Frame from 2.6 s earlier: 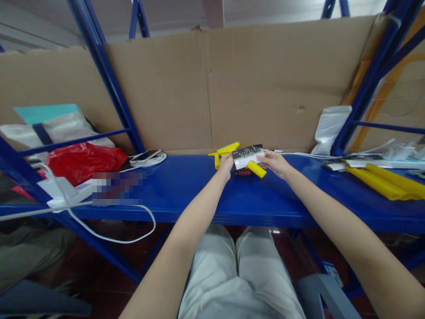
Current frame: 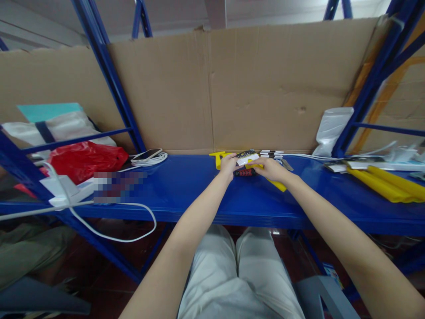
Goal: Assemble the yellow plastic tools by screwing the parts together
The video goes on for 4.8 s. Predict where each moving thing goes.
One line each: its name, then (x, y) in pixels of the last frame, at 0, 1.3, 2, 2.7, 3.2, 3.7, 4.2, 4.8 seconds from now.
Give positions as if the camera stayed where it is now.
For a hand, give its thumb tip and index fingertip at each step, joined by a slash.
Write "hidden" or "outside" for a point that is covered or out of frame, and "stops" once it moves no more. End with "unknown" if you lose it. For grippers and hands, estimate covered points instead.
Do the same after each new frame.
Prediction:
yellow long-handled scraper: (265, 175) (342, 167) (362, 185) (343, 189) (343, 188) (341, 186) (339, 185) (337, 183)
black and white packaging card: (247, 159) (311, 140) (326, 166) (313, 170) (313, 170) (312, 168) (314, 168) (316, 168)
left hand: (239, 160)/(238, 151) (246, 164)/(252, 163) (246, 165)/(251, 165) (246, 165)/(251, 166) (246, 166)/(251, 166) (245, 167)/(251, 167) (243, 169)/(247, 169) (242, 169)/(245, 167)
right hand: (255, 167)/(247, 166) (317, 151)/(312, 148) (339, 170)/(337, 162) (320, 176)/(315, 172) (321, 174)/(319, 172) (321, 173)/(317, 172) (286, 162)/(281, 160) (252, 165)/(256, 165)

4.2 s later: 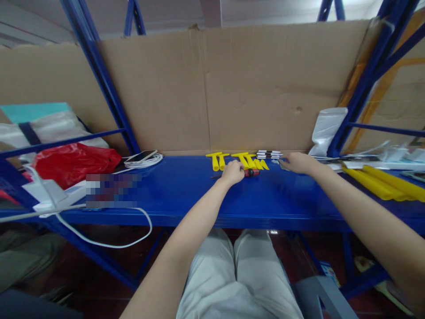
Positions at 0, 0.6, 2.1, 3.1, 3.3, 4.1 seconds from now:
yellow T-shaped scraper handle: (250, 161) (249, 159) (244, 158) (253, 160) (259, 159) (246, 164)
right hand: (283, 163)/(278, 160) (250, 166)/(253, 166) (246, 161)/(248, 159) (259, 154)/(261, 152) (269, 150)/(271, 148) (261, 153)/(261, 150)

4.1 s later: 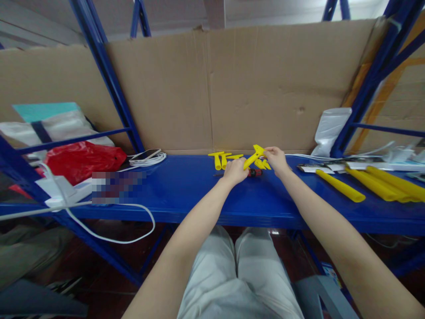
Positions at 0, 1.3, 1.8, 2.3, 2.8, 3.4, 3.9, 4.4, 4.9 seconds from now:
yellow T-shaped scraper handle: (248, 163) (233, 173) stops
metal scraper blade: (286, 165) (286, 165) (286, 165) (284, 164) (282, 156) (251, 162) (250, 160) (252, 159) (254, 158)
right hand: (263, 152)/(263, 150) (281, 162)/(297, 162) (282, 165)/(296, 163) (282, 165)/(295, 163) (278, 154)/(282, 158) (254, 164)/(258, 166) stops

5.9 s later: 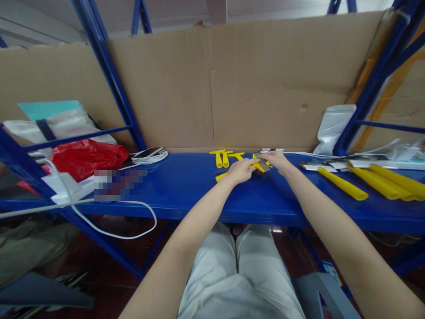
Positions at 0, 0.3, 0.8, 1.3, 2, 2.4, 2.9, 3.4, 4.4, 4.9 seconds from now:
small yellow clamp plate: (268, 162) (268, 162) (267, 162) (270, 157) (269, 152) (265, 151) (259, 160) stops
right hand: (260, 155)/(259, 160) (269, 162)/(271, 164) (271, 164)/(270, 163) (277, 158)/(276, 157) (269, 147)/(269, 148) (264, 147)/(265, 148) (251, 153)/(258, 158) (251, 154)/(258, 158) (256, 152)/(261, 153) (252, 156)/(257, 160)

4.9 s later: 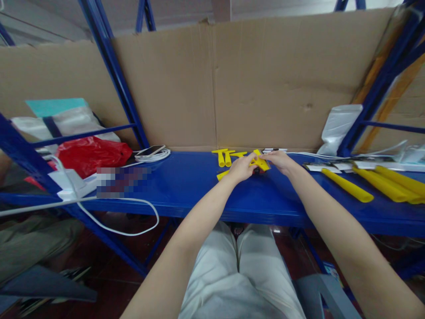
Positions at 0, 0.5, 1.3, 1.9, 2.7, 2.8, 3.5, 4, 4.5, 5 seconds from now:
right hand: (255, 156)/(260, 159) (254, 156)/(260, 159) (272, 153)/(270, 154) (284, 165)/(279, 159) unknown

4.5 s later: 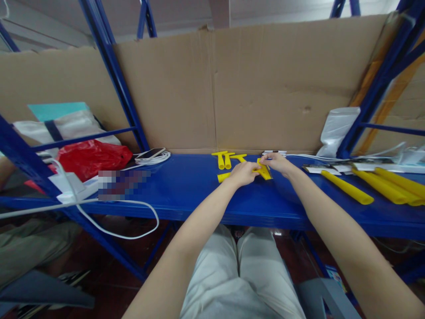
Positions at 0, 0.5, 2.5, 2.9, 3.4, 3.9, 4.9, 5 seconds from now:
metal scraper blade: (268, 171) (268, 168) hidden hidden hidden hidden (251, 152) (251, 152)
left hand: (258, 173)/(261, 169) (257, 171)/(260, 168) (250, 169)/(252, 157) (250, 168)/(253, 158) (250, 169)/(254, 159) (250, 169)/(253, 158) (250, 167)/(249, 164) (250, 166)/(249, 163)
right hand: (261, 162)/(261, 163) (261, 158)/(262, 157) (287, 166)/(281, 161) (287, 165)/(283, 162) (279, 167)/(277, 169) (279, 169)/(276, 170) (257, 160)/(260, 156) (257, 161)/(259, 157)

